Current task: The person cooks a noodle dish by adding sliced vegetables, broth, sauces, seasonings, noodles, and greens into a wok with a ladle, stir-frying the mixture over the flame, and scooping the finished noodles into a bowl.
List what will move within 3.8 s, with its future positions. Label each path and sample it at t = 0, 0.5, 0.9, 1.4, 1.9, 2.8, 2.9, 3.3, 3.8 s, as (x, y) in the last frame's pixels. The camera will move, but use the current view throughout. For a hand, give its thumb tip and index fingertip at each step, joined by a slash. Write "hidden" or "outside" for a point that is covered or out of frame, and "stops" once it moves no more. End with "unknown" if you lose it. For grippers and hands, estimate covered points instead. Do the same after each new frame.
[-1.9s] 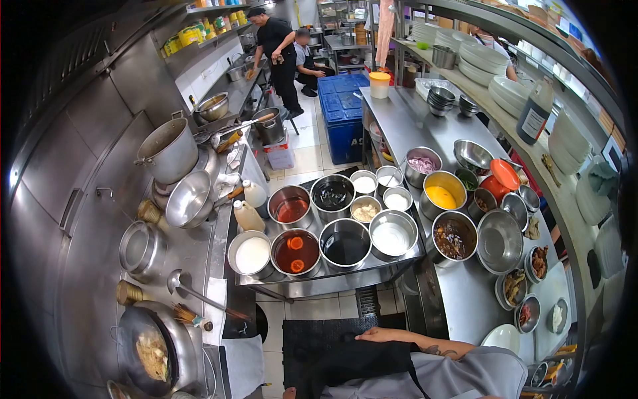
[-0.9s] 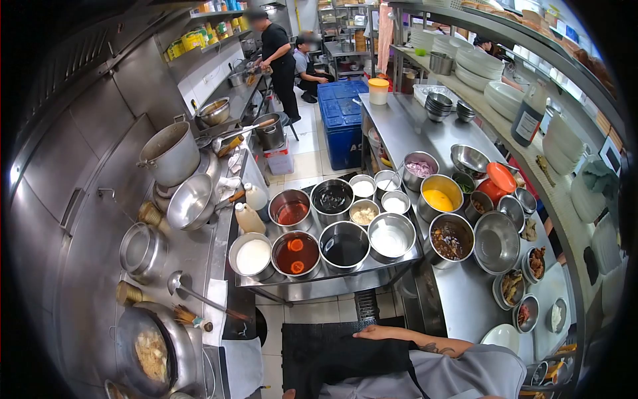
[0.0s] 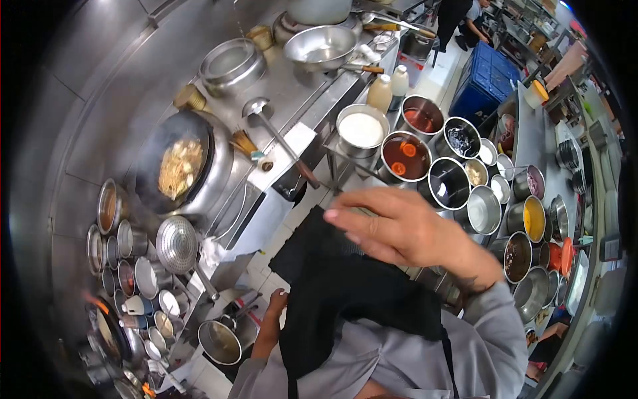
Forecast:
left hand: (287, 293)/(285, 288) (278, 297)/(277, 293) (274, 289)/(274, 286) (274, 289)/(274, 286) (285, 304)/(285, 302) (275, 298)/(274, 295) (274, 297)/(272, 294) (270, 299)/(270, 296) (262, 288)/(261, 285)
right hand: (359, 237)/(338, 217) (187, 321)/(154, 323) (172, 295)/(143, 294) (198, 260)/(165, 256) (236, 235)/(203, 233) (233, 149)/(201, 142) (226, 148)/(194, 140) (184, 251)/(144, 239) (172, 208)/(152, 190)

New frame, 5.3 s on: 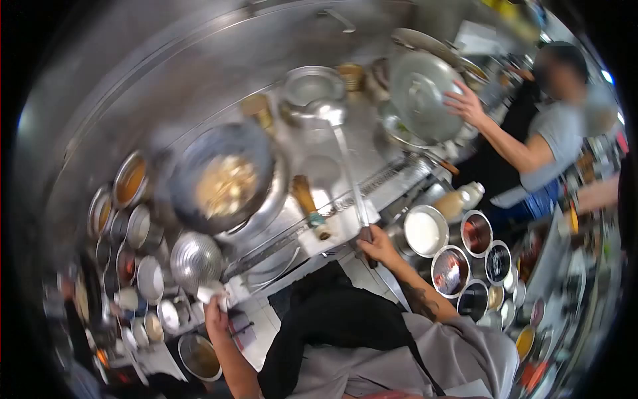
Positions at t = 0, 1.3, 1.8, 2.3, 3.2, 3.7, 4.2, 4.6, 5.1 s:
black wok with noodles: (222, 179) (220, 180) (220, 182) (227, 200) (223, 189) (229, 202) (221, 181) stops
long steel ladle with wooden handle: (348, 170) (245, 169) (249, 196) (251, 224) (259, 214) (260, 195) (265, 160) (237, 185) (244, 180)
small white cloth: (212, 295) (228, 232) (230, 236) (236, 246) (236, 246) (250, 272) (227, 235) stops
left hand: (217, 293)/(216, 287) (231, 222)/(233, 223) (234, 228)/(235, 229) (235, 236)/(237, 234) (234, 235)/(236, 235) (249, 259)/(251, 259) (229, 224)/(230, 225) stops
right hand: (358, 243)/(359, 235) (245, 181)/(252, 185) (281, 211)/(282, 203) (291, 234)/(287, 226) (299, 223)/(295, 215) (292, 210)/(286, 200) (284, 183)/(289, 182) (243, 196)/(248, 196) (252, 196)/(256, 192)

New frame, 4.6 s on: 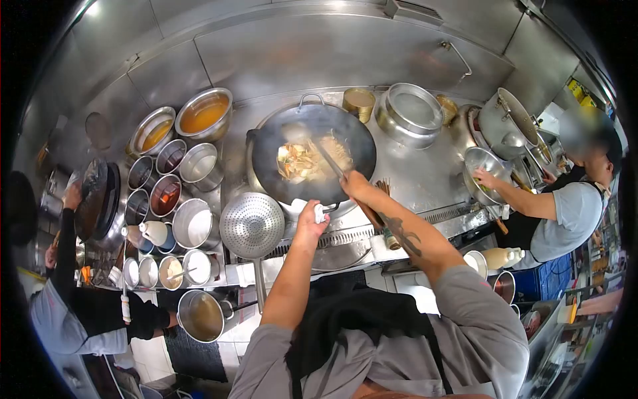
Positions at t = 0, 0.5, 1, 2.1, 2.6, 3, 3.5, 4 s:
black wok with noodles: (313, 155) (314, 155) (323, 175) (325, 178) (322, 189) (324, 183) (313, 157) (312, 157)
long steel ladle with wooden handle: (334, 167) (345, 166) (364, 192) (372, 196) (365, 214) (369, 183) (390, 157) (342, 160)
small white cloth: (311, 209) (311, 210) (322, 225) (318, 239) (318, 234) (323, 255) (313, 211) (312, 211)
left hand: (318, 200)/(317, 202) (317, 202)/(316, 203) (326, 214)/(328, 214) (321, 229)/(323, 232) (322, 219)/(326, 221) (327, 244)/(328, 244) (315, 200)/(317, 201) (318, 201)/(317, 204)
right hand: (344, 180)/(346, 182) (355, 184)/(358, 182) (402, 216)/(400, 207) (398, 219)/(396, 208) (405, 234)/(399, 228) (401, 207)/(398, 194) (410, 184)/(409, 178) (345, 171)/(347, 176)

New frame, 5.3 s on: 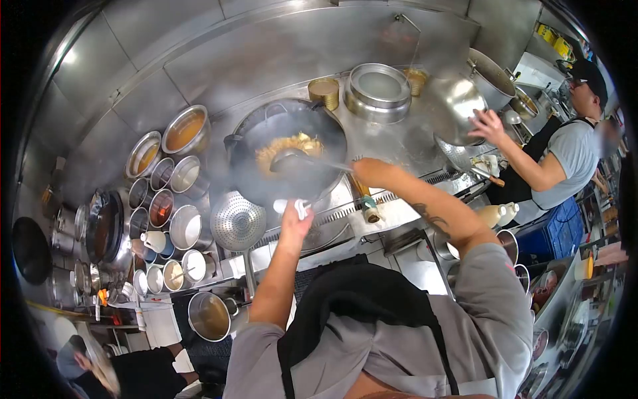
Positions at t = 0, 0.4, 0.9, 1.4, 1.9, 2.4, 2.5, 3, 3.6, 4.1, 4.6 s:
black wok with noodles: (287, 159) (286, 163) (288, 174) (277, 147) (277, 149) (283, 159) (287, 168) (286, 164) (293, 172) (290, 168) (283, 173)
long steel ladle with wooden handle: (329, 164) (324, 172) (328, 152) (326, 154) (296, 165) (311, 178) (316, 184) (327, 172) (323, 170) (322, 163) (333, 178)
small white cloth: (294, 207) (288, 211) (300, 242) (285, 196) (286, 196) (288, 202) (295, 213) (292, 207) (303, 244) (297, 232) (287, 212)
left hand: (298, 202)/(300, 204) (291, 204)/(294, 206) (304, 228)/(305, 228) (288, 186)/(289, 187) (291, 186)/(291, 187) (294, 192)/(298, 191) (296, 195)/(300, 194) (294, 202)/(300, 204) (308, 228)/(309, 228) (299, 220)/(301, 221) (287, 197)/(291, 198)
right hand: (357, 177)/(355, 171) (363, 187)/(356, 178) (363, 170)/(361, 163) (340, 164)/(342, 166) (313, 174)/(311, 171) (363, 185)/(355, 178) (371, 189)/(366, 186) (363, 184)/(363, 182) (358, 184)/(356, 178) (357, 185)/(350, 167) (377, 190)/(370, 182)

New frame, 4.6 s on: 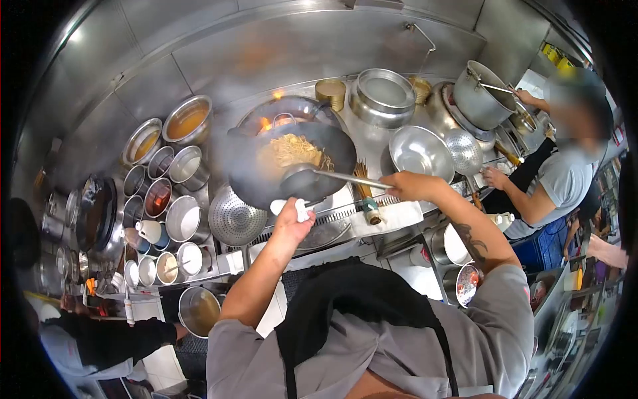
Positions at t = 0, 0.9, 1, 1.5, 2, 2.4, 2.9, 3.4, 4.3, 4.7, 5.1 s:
black wok with noodles: (292, 169) (287, 141) (286, 143) (291, 158) (299, 172) (293, 156) (295, 164) (286, 145) (283, 145) (288, 159) (296, 164)
long steel ladle with wooden handle: (344, 178) (313, 141) (303, 159) (325, 173) (336, 156) (336, 180) (335, 159) (358, 152) (303, 161) (324, 166) (333, 165)
small white cloth: (293, 208) (287, 193) (286, 193) (294, 199) (310, 243) (296, 203) (301, 228) (288, 193) (290, 193) (296, 202) (303, 223)
left hand: (294, 194)/(299, 194) (291, 182)/(291, 185) (293, 184)/(292, 186) (300, 193)/(302, 193) (312, 227)/(314, 229) (299, 192)/(302, 192) (305, 218)/(306, 220) (294, 185)/(295, 186) (295, 184)/(295, 185) (298, 190)/(301, 190) (307, 214)/(309, 216)
right hand: (387, 191)/(380, 183) (327, 161)/(328, 158) (322, 175)/(321, 168) (374, 189)/(364, 178) (366, 177)/(366, 170) (375, 194)/(372, 189) (364, 178)/(361, 170) (389, 168)/(385, 157) (325, 175)/(322, 168) (373, 182)/(364, 172) (366, 184)/(364, 180)

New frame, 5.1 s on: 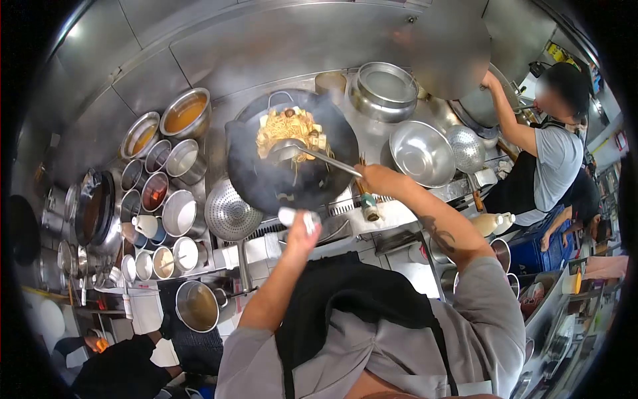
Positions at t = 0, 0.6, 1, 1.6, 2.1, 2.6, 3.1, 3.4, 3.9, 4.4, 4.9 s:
black wok with noodles: (292, 159) (293, 163) (291, 159) (290, 164) (283, 136) (284, 159) (293, 157) (291, 148) (291, 154) (286, 148) (292, 163)
long steel ladle with wooden handle: (330, 161) (334, 170) (328, 154) (340, 147) (312, 129) (322, 157) (332, 160) (333, 161) (324, 155) (338, 171) (346, 145)
small white cloth: (299, 218) (295, 220) (294, 221) (297, 234) (285, 188) (294, 206) (297, 222) (289, 201) (295, 219) (284, 195) (297, 234)
left hand: (303, 210)/(305, 212) (297, 207)/(301, 209) (297, 210)/(299, 213) (301, 219)/(301, 220) (290, 178)/(290, 179) (295, 189)/(299, 189) (301, 214)/(303, 215) (295, 195)/(297, 196) (300, 215)/(301, 216) (289, 187)/(291, 187) (298, 218)/(300, 220)
right hand: (363, 180)/(361, 177) (369, 182)/(364, 175) (360, 176)/(358, 163) (374, 172)/(372, 161) (323, 149)/(328, 149) (369, 174)/(362, 163) (362, 181)/(361, 174) (366, 179)/(363, 174) (359, 180)/(355, 167) (383, 189)/(375, 177) (383, 169)/(381, 159)

